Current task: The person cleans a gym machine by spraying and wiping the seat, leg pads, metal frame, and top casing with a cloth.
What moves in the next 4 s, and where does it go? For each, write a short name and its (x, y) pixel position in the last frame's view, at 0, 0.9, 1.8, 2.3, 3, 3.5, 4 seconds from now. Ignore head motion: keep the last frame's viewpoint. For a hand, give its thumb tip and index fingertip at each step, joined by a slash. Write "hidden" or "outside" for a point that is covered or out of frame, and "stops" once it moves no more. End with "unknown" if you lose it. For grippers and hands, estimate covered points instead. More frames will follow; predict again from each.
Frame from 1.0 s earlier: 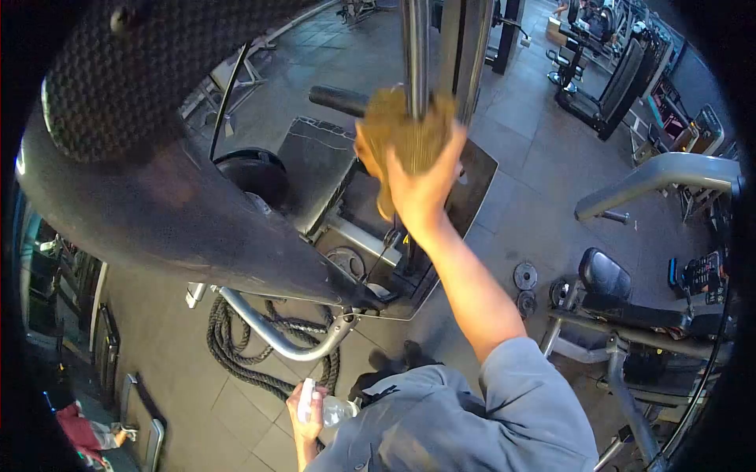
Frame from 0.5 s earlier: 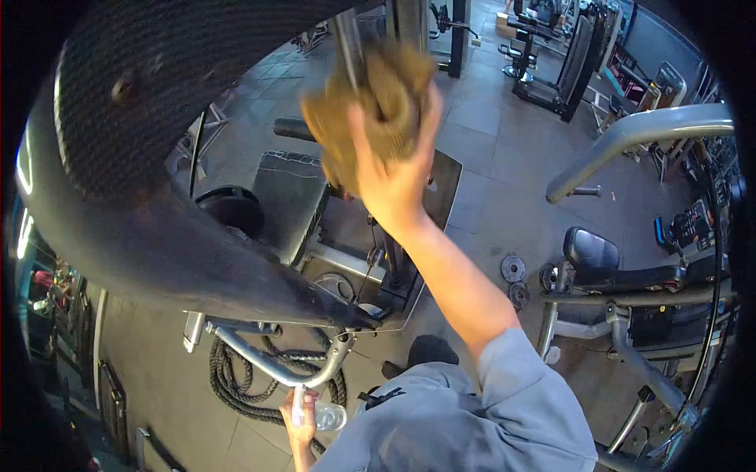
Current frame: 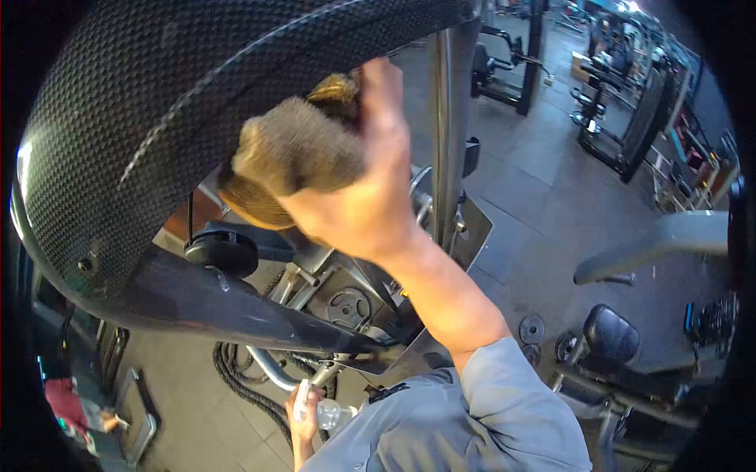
brown cleaning cloth: (293, 153) (330, 273) (533, 114) (366, 142) (432, 78) (436, 191) (514, 83)
clear spray bottle with white nozzle: (325, 412) (358, 418) (364, 405) (370, 400) (369, 400) (368, 401) (372, 396)
left hand: (314, 392)/(319, 394) (347, 403)/(351, 402) (355, 390)/(357, 388) (359, 385)/(362, 383) (361, 384)/(363, 384) (359, 385)/(362, 387) (364, 380)/(366, 381)
right hand: (274, 175)/(342, 60) (338, 285)/(327, 248) (502, 154)/(490, 115) (362, 210)/(366, 146) (437, 45)/(431, 20) (427, 200)/(428, 179) (501, 116)/(506, 89)

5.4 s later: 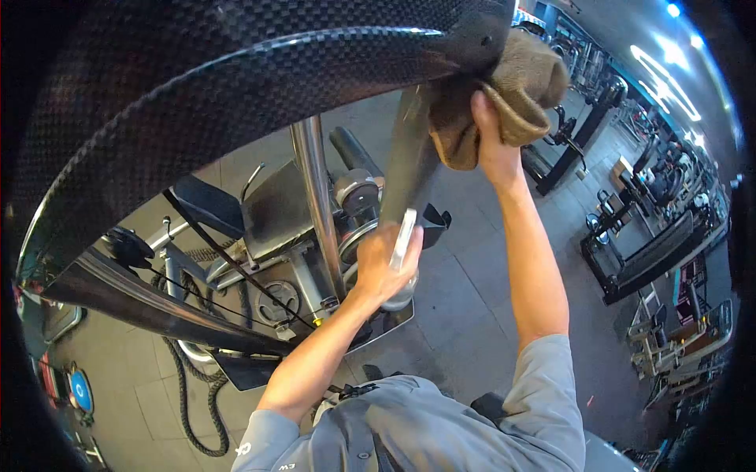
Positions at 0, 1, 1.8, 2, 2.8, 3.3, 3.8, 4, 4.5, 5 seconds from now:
brown cleaning cloth: (506, 97) (421, 139) (426, 133) (420, 182) (450, 184) (475, 162) (535, 36) (497, 83) (397, 171) (426, 203)
clear spray bottle with white nozzle: (400, 271) (301, 401) (301, 405) (304, 402) (309, 404) (313, 405) (311, 408) (312, 408) (314, 416) (300, 435)
left hand: (420, 235)/(408, 240) (297, 391)/(299, 387) (294, 392)/(297, 390) (299, 390)/(301, 387) (304, 389)/(305, 389) (308, 391)/(309, 389) (307, 394)/(307, 393) (309, 394)/(309, 393) (311, 404)/(310, 402) (291, 421)/(294, 420)
right hand: (463, 101)/(457, 89) (375, 185)/(377, 175) (401, 167)/(409, 129) (399, 188)/(429, 162) (451, 170)/(441, 166) (478, 154)/(477, 135) (584, 40)/(537, 2) (468, 103)/(494, 77) (386, 195)/(371, 170) (399, 228)/(409, 212)

